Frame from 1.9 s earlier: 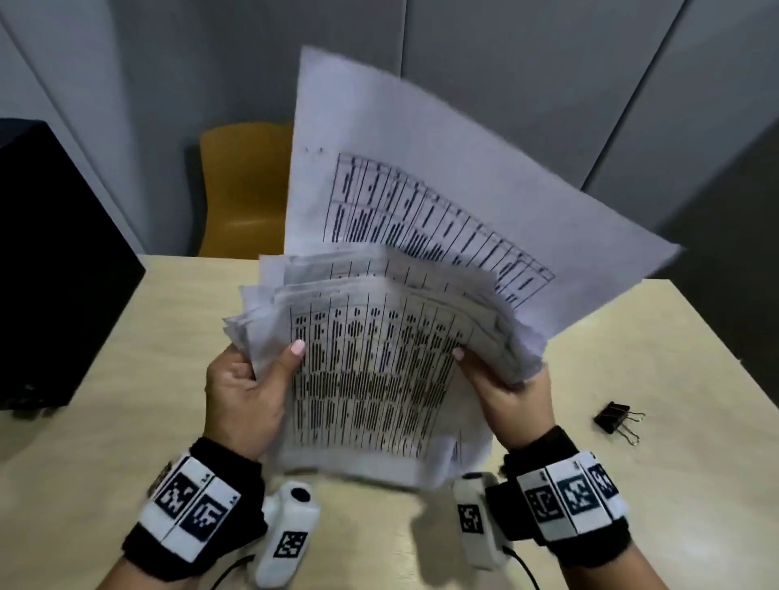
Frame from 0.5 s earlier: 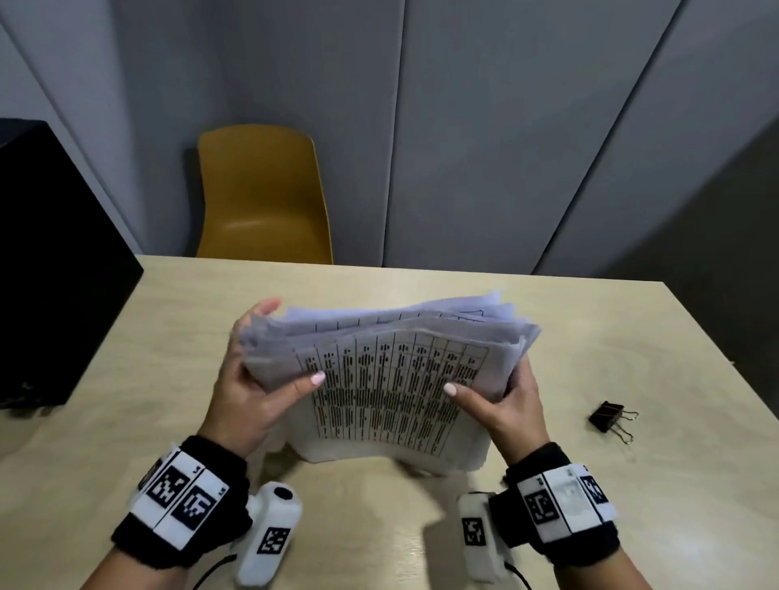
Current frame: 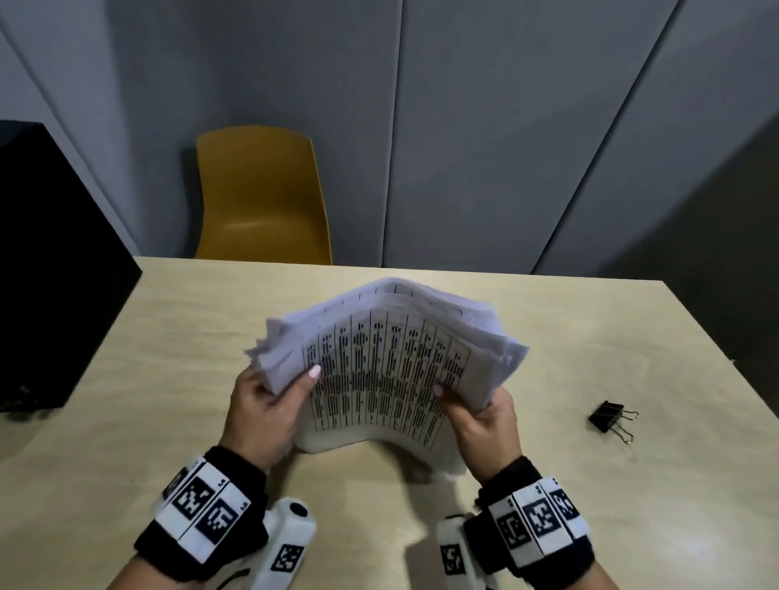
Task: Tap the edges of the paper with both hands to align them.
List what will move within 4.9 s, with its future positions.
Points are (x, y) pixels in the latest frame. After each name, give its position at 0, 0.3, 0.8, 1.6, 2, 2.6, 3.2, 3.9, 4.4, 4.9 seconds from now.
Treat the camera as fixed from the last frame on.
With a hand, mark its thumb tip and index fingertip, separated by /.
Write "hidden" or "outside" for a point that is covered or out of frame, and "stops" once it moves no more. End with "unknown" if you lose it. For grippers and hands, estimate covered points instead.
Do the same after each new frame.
left hand: (325, 371)/(325, 357) (316, 357)/(249, 292) (296, 338)/(289, 281) (331, 373)/(313, 321) (325, 373)/(312, 340) (350, 398)/(298, 300) (350, 401)/(301, 304) (319, 360)/(321, 337) (337, 377)/(318, 316) (310, 344)/(240, 271)
right hand: (432, 390)/(434, 381) (444, 374)/(518, 309) (453, 357)/(491, 288) (447, 374)/(466, 335) (443, 381)/(459, 351) (493, 279)/(494, 293) (509, 303)/(502, 295) (458, 357)/(489, 293) (433, 373)/(451, 346) (451, 362)/(514, 301)

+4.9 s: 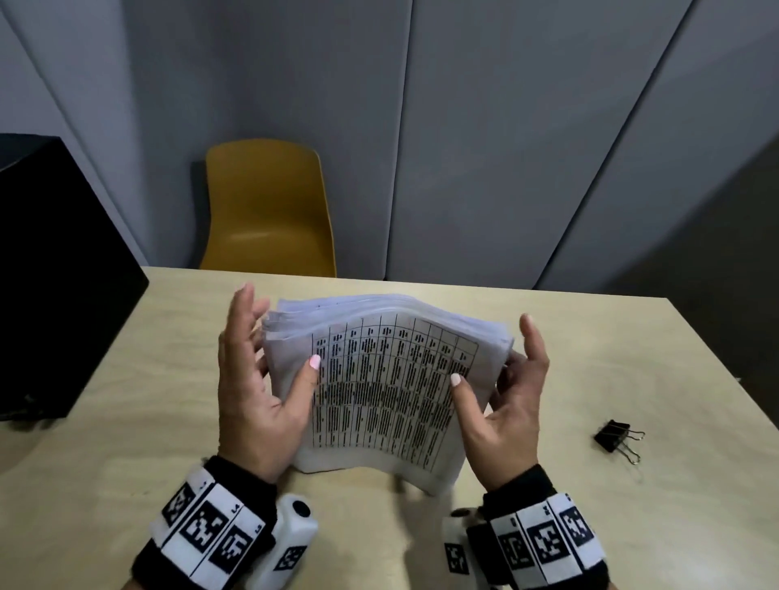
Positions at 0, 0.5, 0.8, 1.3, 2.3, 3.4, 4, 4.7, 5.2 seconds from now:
stack of printed papers: (385, 389) (378, 393) (385, 398) (395, 385) (392, 402) (402, 378) (401, 381) stops
left hand: (316, 360)/(250, 287) (306, 380)/(268, 305) (305, 365)/(245, 295) (341, 377)/(312, 331) (267, 300)/(288, 300) (344, 367)/(336, 347) (318, 355)/(325, 303) (327, 364)/(274, 290) (364, 394)/(352, 374)
right hand: (456, 380)/(519, 320) (458, 381)/(485, 314) (452, 374)/(508, 316) (436, 390)/(463, 344) (434, 387)/(465, 342) (457, 368)/(499, 332) (464, 364)/(488, 318) (466, 375)/(558, 317) (443, 403)/(448, 382)

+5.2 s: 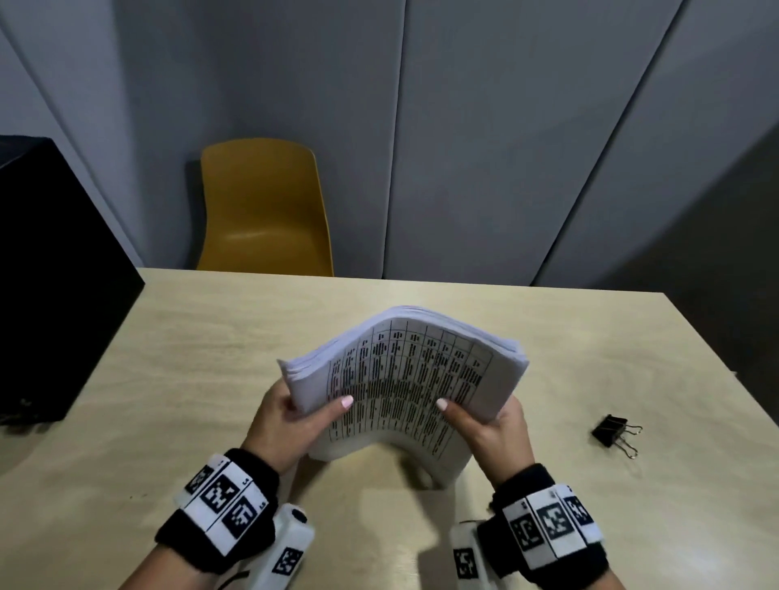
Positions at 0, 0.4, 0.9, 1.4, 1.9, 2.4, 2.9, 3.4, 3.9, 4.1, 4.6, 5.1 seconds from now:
stack of printed papers: (399, 384) (398, 389) (391, 398) (377, 361) (382, 391) (377, 398) (375, 401) (375, 398) (378, 394) stops
left hand: (361, 394)/(349, 373) (351, 411)/(350, 402) (341, 430)/(333, 437) (301, 415)/(309, 386) (310, 411)/(301, 394) (304, 407)/(302, 387) (258, 368)/(271, 346) (264, 352)/(271, 360) (269, 348)/(283, 363) (271, 348)/(283, 363) (272, 343)/(281, 367) (269, 328)/(271, 347)
right hand: (441, 401)/(445, 380) (434, 415)/(438, 402) (431, 432)/(440, 406) (460, 407)/(455, 380) (457, 411)/(461, 396) (455, 407)/(461, 387) (483, 392)/(483, 356) (476, 382)/(497, 348) (489, 353)/(500, 346) (482, 366)/(496, 347) (493, 336)/(492, 357) (489, 337)/(484, 352)

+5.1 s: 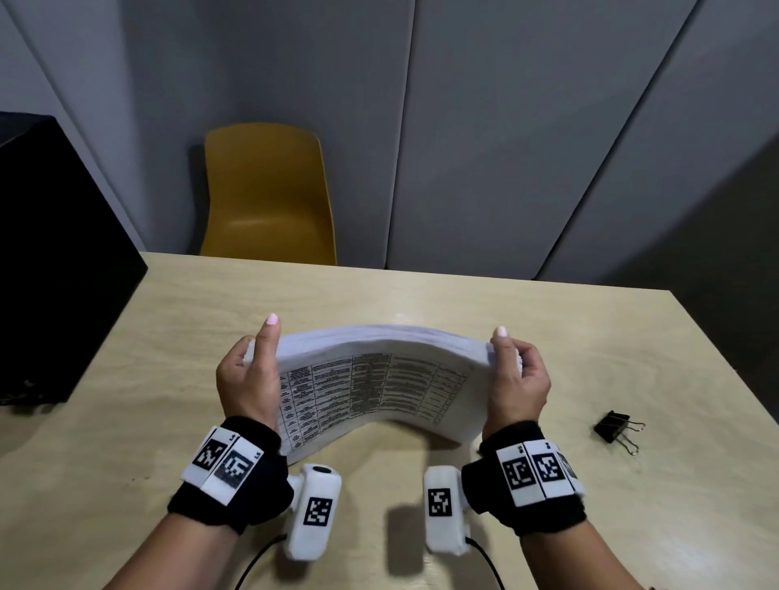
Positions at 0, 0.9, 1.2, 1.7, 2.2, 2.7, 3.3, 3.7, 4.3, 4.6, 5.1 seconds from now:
stack of printed papers: (382, 380) (374, 383) (376, 375) (378, 387) (372, 399) (381, 352) (396, 369) (398, 380) stops
left hand: (275, 315)/(276, 335) (306, 395)/(301, 390) (298, 388)/(297, 374) (309, 410)/(299, 395) (313, 413)/(312, 403) (332, 429)/(343, 402) (342, 382)/(346, 363) (344, 368)/(345, 361) (293, 329)/(320, 288) (309, 342)/(335, 279) (327, 345)/(350, 288)
right hand: (498, 330)/(492, 345) (455, 406)/(469, 362) (455, 390)/(463, 380) (447, 427)/(455, 410) (454, 418)/(461, 408) (425, 404)/(424, 384) (440, 396)/(435, 391) (449, 385)/(447, 386) (497, 338)/(478, 300) (472, 358)/(477, 290) (479, 351)/(460, 295)

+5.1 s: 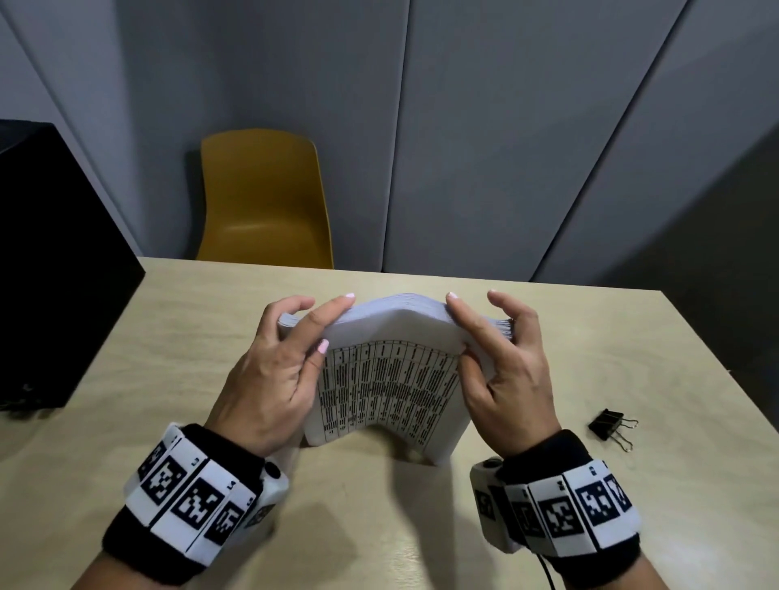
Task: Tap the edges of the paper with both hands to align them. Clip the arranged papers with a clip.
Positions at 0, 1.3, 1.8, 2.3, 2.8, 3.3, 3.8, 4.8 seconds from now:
stack of printed papers: (392, 375) (396, 373) (394, 386) (392, 393) (383, 489) stops
black binder clip: (609, 426) (609, 426) (609, 426) (609, 426) (609, 426) (624, 416) (550, 403) (416, 477)
left hand: (326, 344)/(347, 289) (341, 370)/(334, 332) (356, 402)/(341, 365) (349, 401)/(337, 380) (344, 468)/(321, 462) (349, 458)/(336, 449) stops
right hand: (472, 349)/(454, 294) (450, 363)/(449, 353) (437, 401)/(436, 382) (431, 420)/(433, 404) (441, 495)/(437, 475) (597, 422)/(593, 428) (544, 406)/(536, 424) (411, 475)/(417, 450)

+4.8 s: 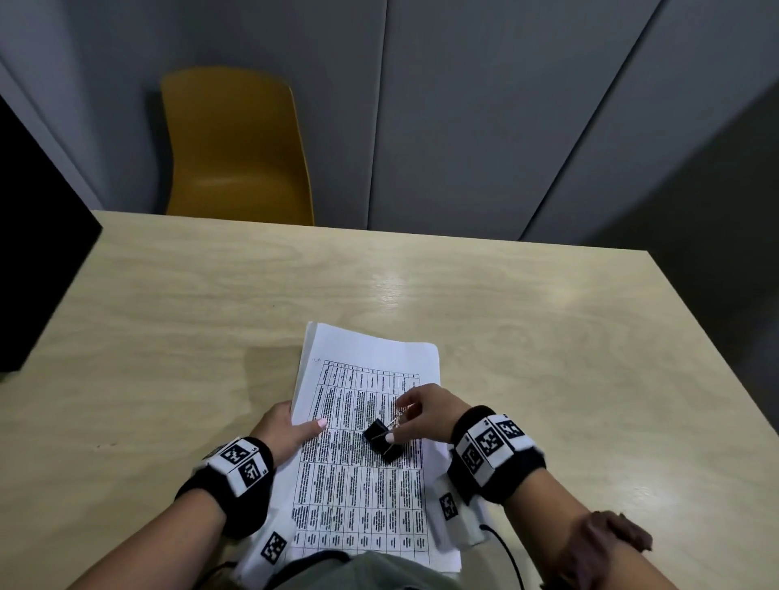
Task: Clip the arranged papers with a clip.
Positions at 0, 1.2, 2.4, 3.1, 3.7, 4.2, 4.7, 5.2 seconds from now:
stack of printed papers: (365, 448) (369, 456) (367, 455) (367, 452) (367, 454) (366, 452) (345, 433) (345, 389)
black binder clip: (385, 440) (371, 331) (353, 342) (345, 338) (350, 346) (350, 347) (326, 323) (318, 302)
left hand: (327, 420)/(318, 409) (327, 423)/(321, 415) (327, 425)/(321, 415) (328, 427)/(327, 420) (327, 428)/(322, 426) (329, 429)/(328, 422) (288, 409)/(297, 395) (293, 367)/(288, 347)
right hand: (386, 435)/(394, 410) (392, 318)/(385, 303) (355, 383)/(349, 339) (371, 364)/(359, 342) (344, 374)/(358, 354) (357, 348)/(354, 343) (428, 370)/(451, 352) (415, 387)/(427, 365)

